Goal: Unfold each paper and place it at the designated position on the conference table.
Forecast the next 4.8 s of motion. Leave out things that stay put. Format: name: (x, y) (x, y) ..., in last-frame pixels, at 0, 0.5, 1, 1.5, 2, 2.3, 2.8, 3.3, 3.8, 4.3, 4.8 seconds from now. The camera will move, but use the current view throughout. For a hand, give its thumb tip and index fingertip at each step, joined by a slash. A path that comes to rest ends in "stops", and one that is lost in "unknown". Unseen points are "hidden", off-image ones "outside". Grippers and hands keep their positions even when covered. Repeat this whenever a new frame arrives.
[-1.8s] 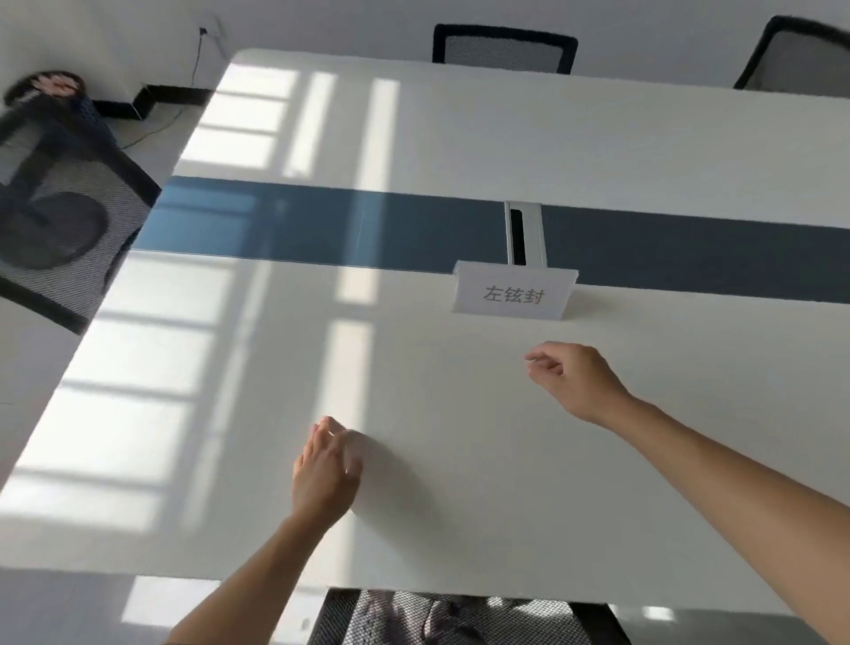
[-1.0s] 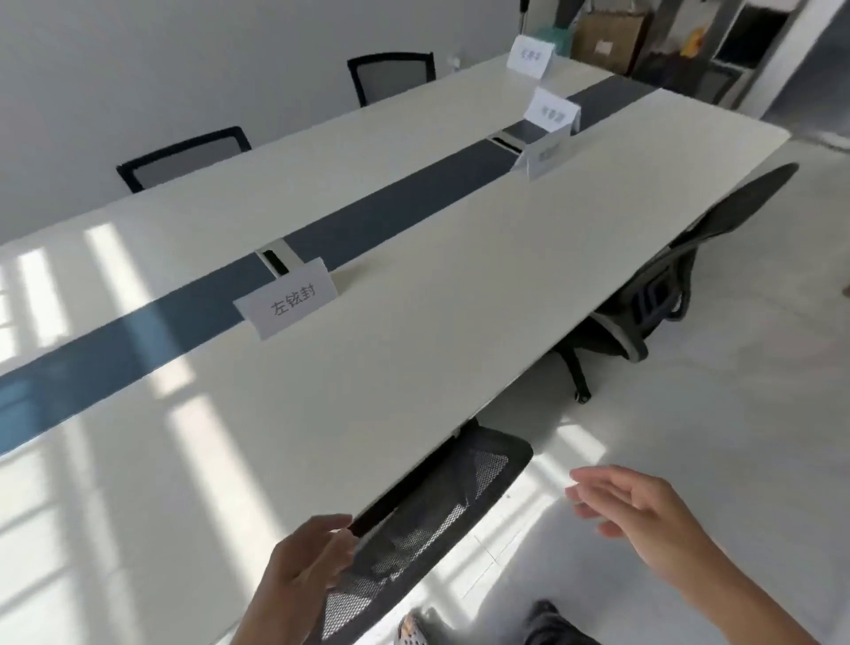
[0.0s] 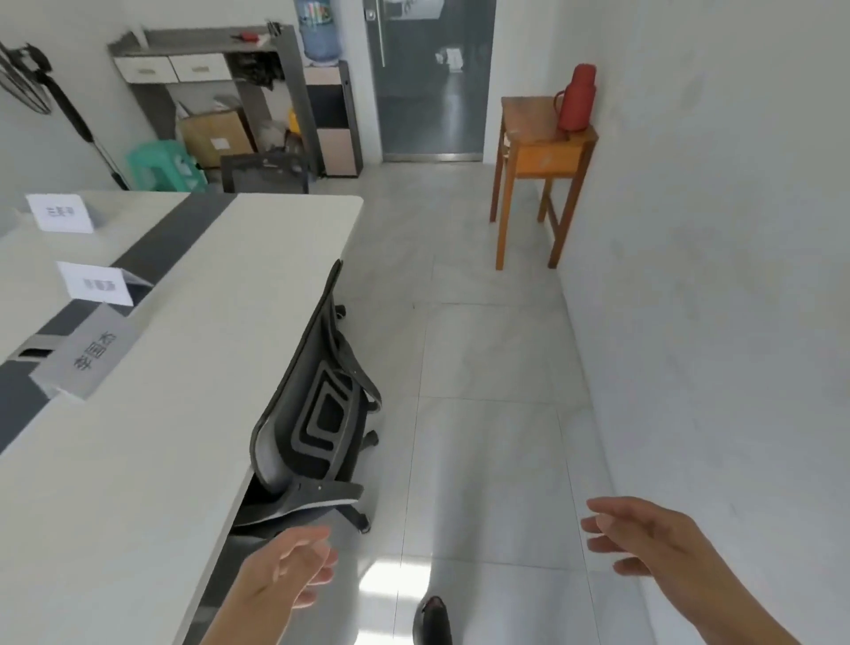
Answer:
left hand: (320, 550)/(337, 539) (418, 276)/(426, 278) (417, 185)/(422, 184) (391, 104)/(394, 105) (368, 85)/(369, 85) (342, 95)/(343, 97) (280, 57)/(279, 63) (224, 73)/(222, 75) (150, 76)/(151, 86) (86, 92)/(90, 107) (82, 126)/(80, 130)
right hand: (603, 528)/(587, 515) (574, 279)/(577, 290) (523, 164)/(518, 164) (475, 112)/(471, 111) (432, 84)/(430, 85) (387, 74)/(384, 75) (323, 61)/(320, 62) (245, 67)/(244, 71) (161, 77)/(157, 78) (82, 104)/(78, 105) (18, 122)/(15, 126)

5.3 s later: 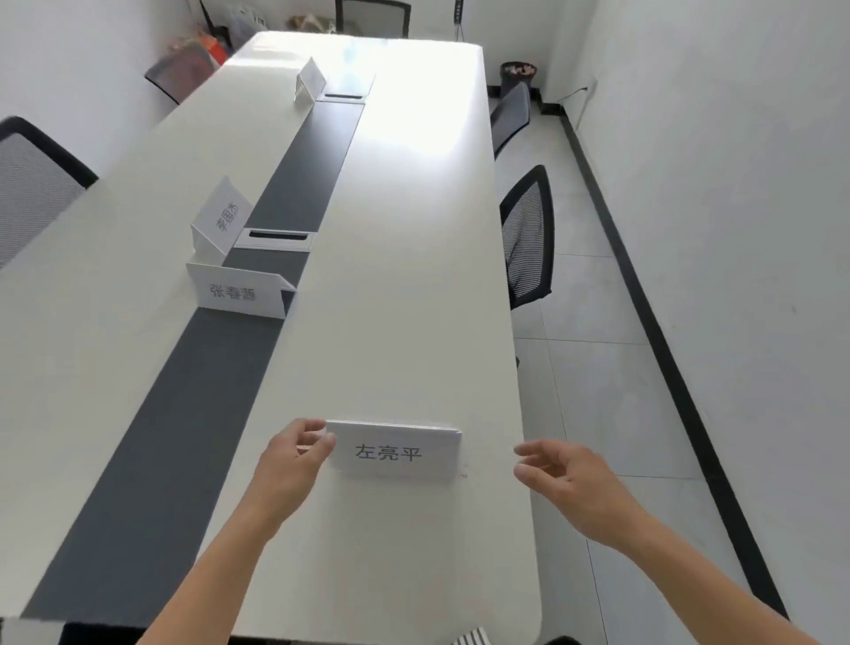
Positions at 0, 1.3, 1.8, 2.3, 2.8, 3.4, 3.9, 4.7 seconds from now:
white name card reading 左亮平: (390, 452) (311, 427) (279, 446) (365, 371) (568, 368) (599, 241) (537, 159) (467, 187)
white name card reading 余世芬: hidden (424, 431) (405, 434) (504, 369) (741, 414) (744, 273) (645, 168) (518, 117)
left hand: (331, 433)/(330, 423) (239, 440)/(265, 429) (208, 475)/(233, 459) (302, 388)/(326, 374) (547, 385)/(553, 376) (585, 243)/(588, 239) (527, 156)/(521, 156) (473, 178)/(462, 186)
right hand: (516, 471)/(511, 458) (430, 447)/(428, 391) (432, 444)/(432, 411) (564, 360)/(552, 360) (816, 415)/(797, 423) (800, 266)/(785, 276) (681, 155)/(672, 164) (533, 100)/(529, 109)

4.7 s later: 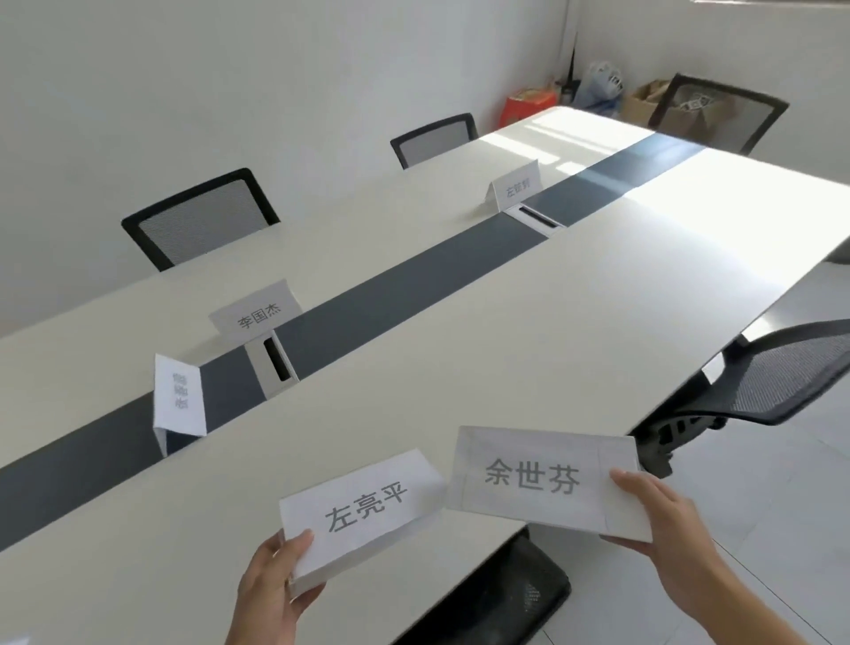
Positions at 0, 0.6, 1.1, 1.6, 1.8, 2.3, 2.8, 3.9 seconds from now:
white name card reading 左亮平: (365, 511) (328, 413) (318, 430) (318, 422) (309, 400) (301, 392) (292, 382) hidden
white name card reading 余世芬: (545, 479) (466, 414) (433, 406) (421, 407) (415, 403) (418, 401) (446, 386) outside
left hand: (310, 535)/(304, 524) (294, 435)/(279, 425) (283, 453)/(266, 435) (304, 419)/(302, 398) (293, 398)/(293, 381) (288, 387)/(289, 368) (332, 363)/(337, 352) outside
right hand: (611, 475)/(595, 479) (520, 403)/(511, 411) (485, 395)/(478, 406) (473, 395)/(465, 404) (467, 391)/(458, 398) (470, 394)/(463, 403) (499, 381)/(501, 398) outside

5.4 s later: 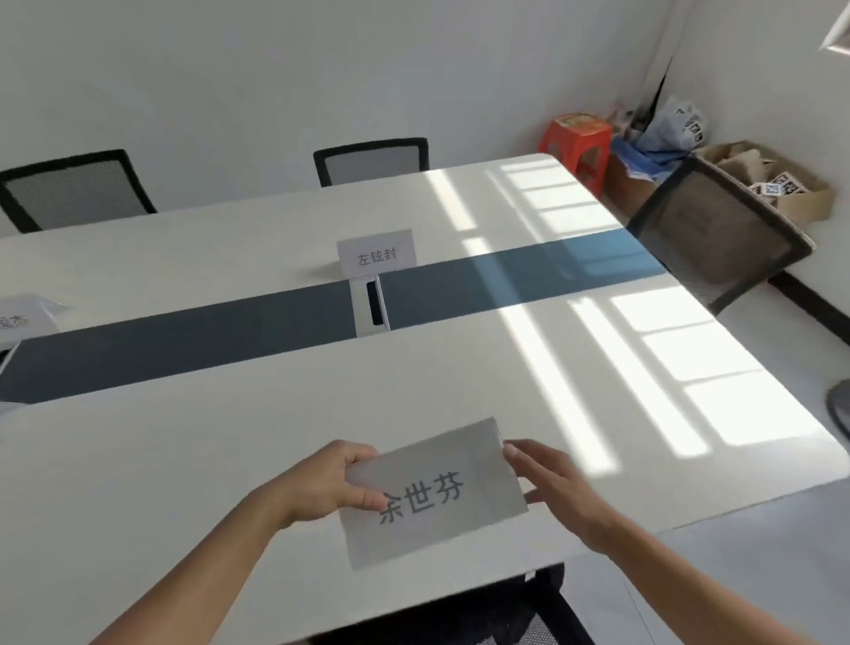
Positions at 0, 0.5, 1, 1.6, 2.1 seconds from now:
white name card reading 余世芬: (429, 493) (393, 349) (406, 319) (405, 314) (409, 335)
left hand: (390, 506)/(392, 487) (376, 366)/(376, 345) (386, 337)/(388, 319) (384, 333)/(383, 319) (395, 544)/(392, 526)
right hand: (504, 446)/(489, 451) (492, 445)/(506, 417) (498, 453)/(511, 429) (496, 453)/(510, 429) (524, 499)/(524, 486)

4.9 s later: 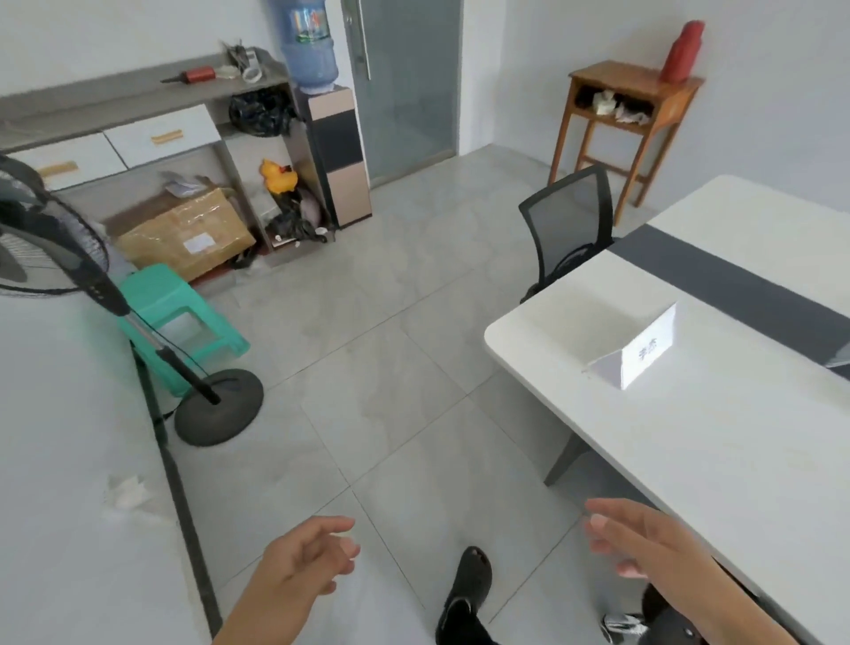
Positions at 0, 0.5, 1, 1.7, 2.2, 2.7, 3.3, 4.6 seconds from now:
white name card reading 李杰: (643, 348) (643, 348) (643, 348) (624, 294) (552, 404) outside outside hidden
left hand: (350, 555)/(360, 530) (405, 284)/(407, 312) (407, 245)/(415, 244) (451, 225)/(458, 235) (562, 289)/(583, 307) (636, 597)/(644, 626) unknown
right hand: (594, 526)/(581, 514) (550, 343)/(547, 342) (599, 331)/(636, 352) (611, 296)/(602, 306) (587, 446)/(583, 425) outside unknown

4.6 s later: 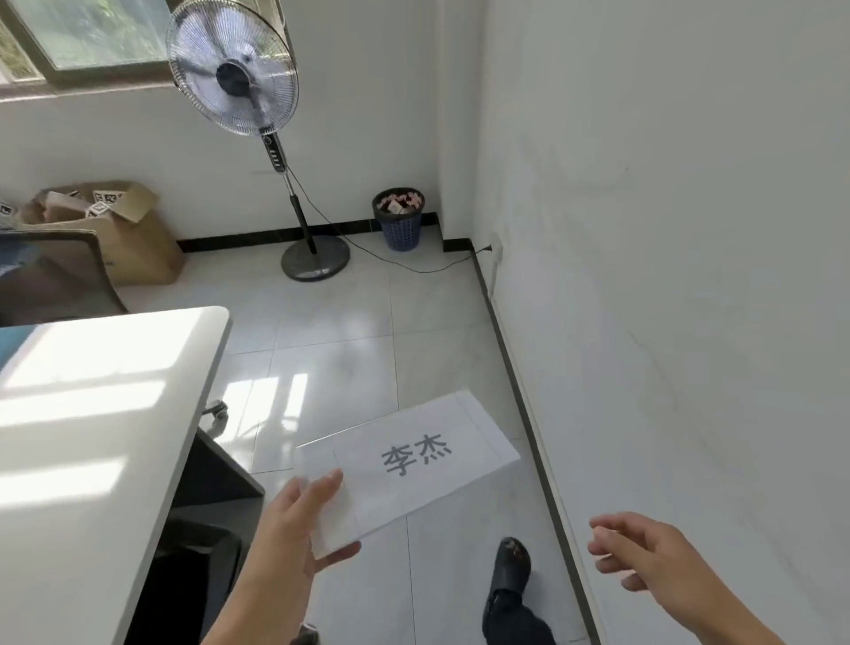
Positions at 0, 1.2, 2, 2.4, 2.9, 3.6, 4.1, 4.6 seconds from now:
white name card reading 李杰: (409, 463) (272, 137) (151, 153) (42, 138) outside outside outside outside
left hand: (347, 484)/(351, 474) (248, 132)/(249, 148) (135, 150)/(136, 163) (27, 135)/(22, 143) outside outside outside/(9, 388) (0, 371)/(21, 392)
right hand: (597, 538)/(587, 536) (364, 159)/(363, 161) (205, 133)/(205, 136) (106, 135)/(106, 140) outside outside outside outside

